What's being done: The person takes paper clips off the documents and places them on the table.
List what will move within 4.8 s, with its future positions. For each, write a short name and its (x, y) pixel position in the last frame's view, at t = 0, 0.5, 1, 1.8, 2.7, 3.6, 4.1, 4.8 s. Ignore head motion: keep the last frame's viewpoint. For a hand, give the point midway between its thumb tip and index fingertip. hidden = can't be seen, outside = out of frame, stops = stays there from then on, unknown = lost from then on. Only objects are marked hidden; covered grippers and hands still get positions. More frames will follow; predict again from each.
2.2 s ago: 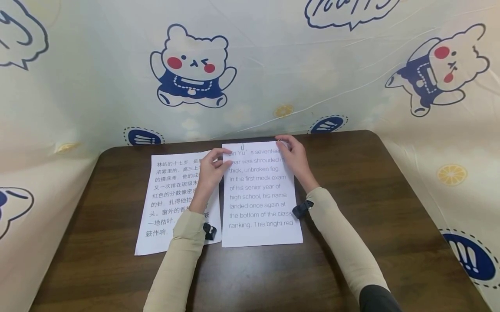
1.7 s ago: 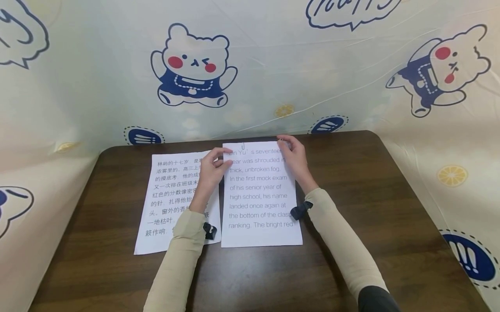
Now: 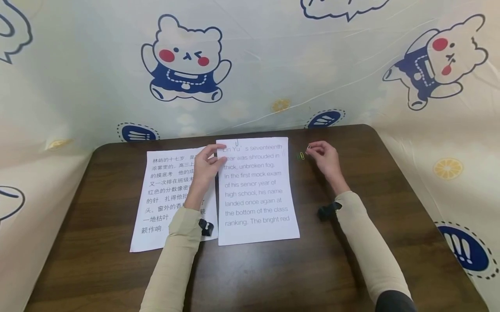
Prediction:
right hand: (301, 147) (303, 151) (304, 153) (305, 147) (260, 132) (234, 138) (230, 141) (229, 143)

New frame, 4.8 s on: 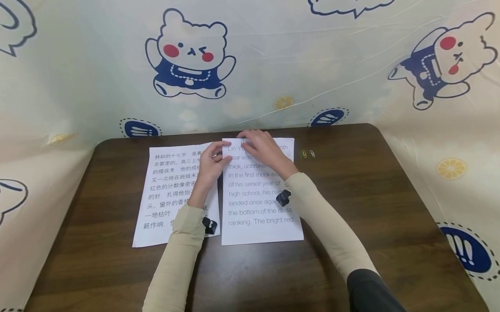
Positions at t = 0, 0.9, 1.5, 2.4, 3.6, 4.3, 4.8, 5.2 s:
dark green paper clip: (242, 141) (243, 141) (244, 142) (243, 141) (248, 136) (254, 131) hidden hidden
right hand: (232, 140) (233, 140) (233, 139) (233, 137) (238, 133) (247, 128) (270, 124) (281, 125)

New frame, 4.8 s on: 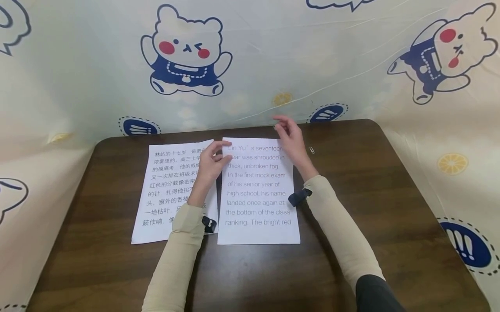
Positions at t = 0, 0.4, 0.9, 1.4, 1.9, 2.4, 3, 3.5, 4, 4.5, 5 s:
dark green paper clip: hidden hidden hidden (312, 138) (320, 142) (321, 144) stops
right hand: (267, 121) (279, 122) (298, 130) (306, 135) (315, 139) (316, 144) stops

